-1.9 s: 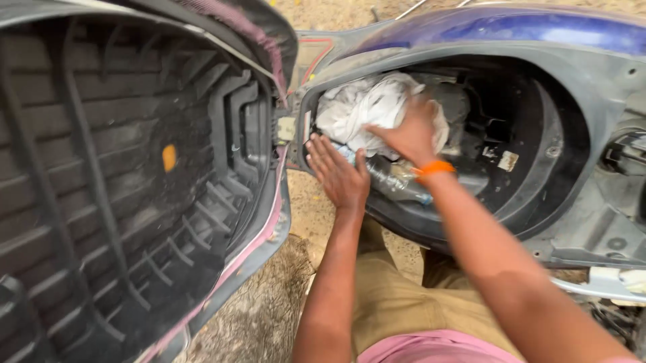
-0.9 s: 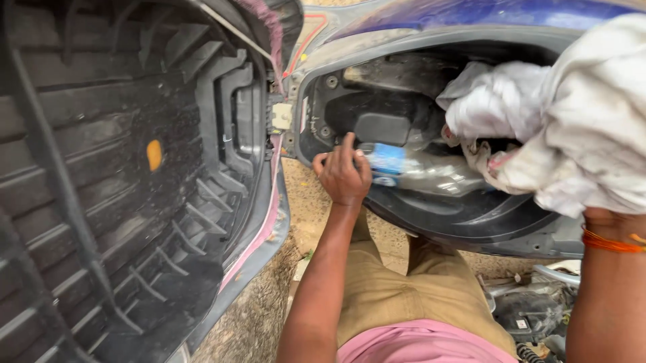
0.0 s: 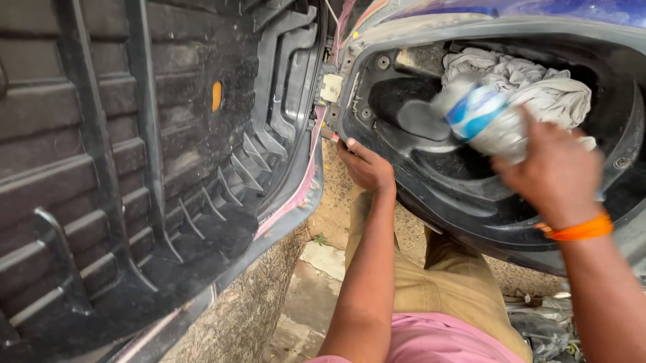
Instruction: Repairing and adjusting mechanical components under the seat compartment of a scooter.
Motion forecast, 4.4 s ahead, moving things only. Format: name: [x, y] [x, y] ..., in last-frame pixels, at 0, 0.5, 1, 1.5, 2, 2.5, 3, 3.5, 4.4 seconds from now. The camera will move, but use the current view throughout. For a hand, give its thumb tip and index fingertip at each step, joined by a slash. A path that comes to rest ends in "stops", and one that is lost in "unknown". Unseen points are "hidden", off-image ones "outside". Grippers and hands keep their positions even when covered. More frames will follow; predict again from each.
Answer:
clear plastic bottle with blue label: [500, 126] [514, 66] stops
left hand: [350, 140]/[339, 140] [343, 142]/[343, 140] [338, 142]/[346, 140] [339, 140]/[344, 138] [342, 137]/[345, 138] [343, 133]/[344, 133] [336, 132]/[340, 132] stops
right hand: [492, 162]/[518, 105] [409, 154]/[407, 141] [372, 132]/[376, 121] [393, 145]/[392, 141] [401, 154]/[400, 148] [392, 100]/[388, 90] [386, 67]/[383, 57] [383, 68]/[387, 63] [377, 65]/[384, 58]

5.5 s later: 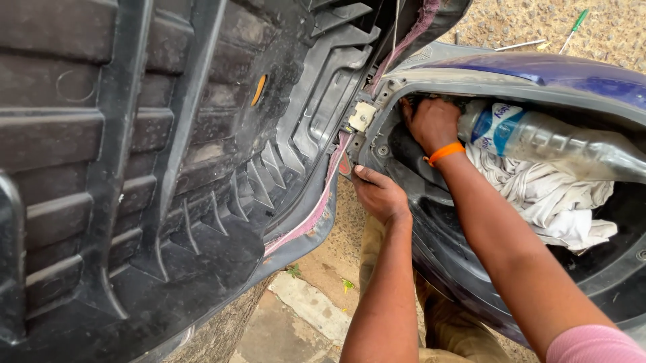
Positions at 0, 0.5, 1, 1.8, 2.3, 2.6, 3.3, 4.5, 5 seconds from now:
left hand: [357, 165]/[357, 164] [356, 164]/[355, 165] [354, 163]/[355, 163] [355, 164]/[355, 163] [355, 163]/[353, 163] [356, 160]/[353, 161] [356, 158]/[353, 158] [358, 151]/[359, 154] [360, 152]/[359, 154]
right hand: [404, 101]/[424, 108] [404, 106]/[420, 109] [400, 108]/[413, 101] [402, 109]/[413, 102] [407, 107]/[412, 99] [405, 112]/[409, 113] [383, 139]/[382, 133] [391, 148]/[390, 145] [392, 143]/[392, 136]

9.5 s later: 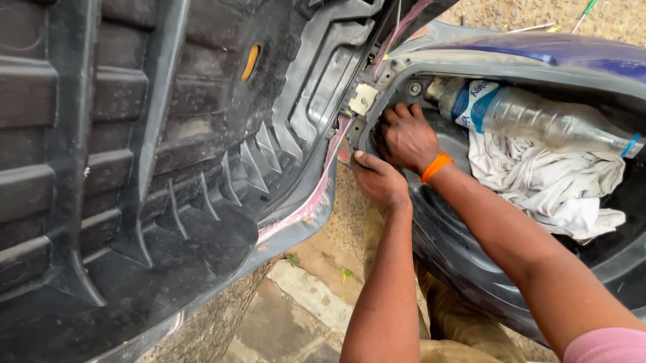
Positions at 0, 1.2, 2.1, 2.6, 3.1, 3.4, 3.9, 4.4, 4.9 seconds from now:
left hand: [357, 149]/[357, 150] [358, 151]/[355, 152] [354, 153]/[353, 153] [356, 154]/[352, 154] [356, 156]/[354, 155] [358, 157]/[351, 156] [356, 153]/[352, 154] [351, 148]/[354, 149] [352, 144]/[345, 144]
right hand: [387, 136]/[393, 131] [379, 140]/[392, 136] [381, 143]/[389, 135] [383, 142]/[391, 138] [381, 145]/[386, 136] [371, 140]/[382, 138] [378, 129]/[381, 122] [409, 111]/[411, 102] [392, 65]/[391, 58]

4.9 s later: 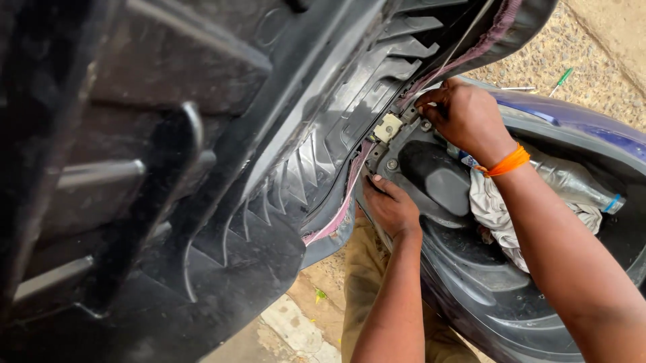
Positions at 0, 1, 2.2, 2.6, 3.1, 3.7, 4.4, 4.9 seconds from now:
left hand: [377, 175]/[364, 174] [374, 175]/[364, 175] [393, 174]/[369, 167] [411, 142]/[388, 110] [407, 145]/[389, 110] [406, 143]/[390, 108] stops
right hand: [424, 110]/[423, 103] [417, 104]/[416, 101] [403, 98]/[416, 101] [403, 105]/[418, 105] [403, 103]/[426, 101] [404, 107]/[419, 105] [408, 101]/[419, 97] [405, 101]/[417, 96]

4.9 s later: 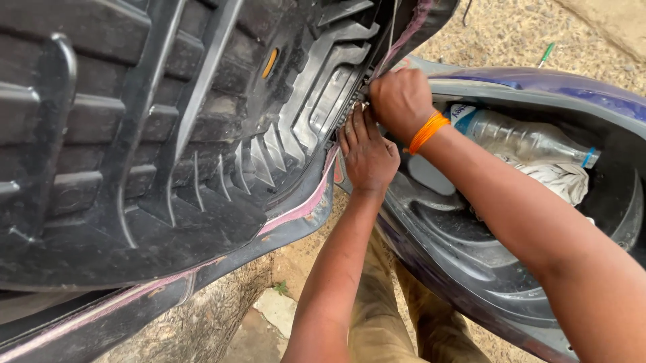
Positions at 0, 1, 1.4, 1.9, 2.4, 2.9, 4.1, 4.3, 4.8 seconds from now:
small metal bolt: hidden [511, 223] outside hidden hidden hidden [605, 233] stops
left hand: [381, 138]/[363, 105] [379, 123]/[364, 87] [387, 116]/[370, 74] [386, 116]/[368, 73] [383, 115]/[366, 72] [378, 119]/[357, 81] [379, 122]/[362, 81] stops
right hand: [377, 100]/[388, 95] [524, 233]/[520, 226] outside [645, 232]/[645, 224] [628, 230]/[627, 229] [622, 234]/[613, 231] [614, 235]/[625, 245] [614, 245]/[618, 249] [613, 239]/[617, 236]

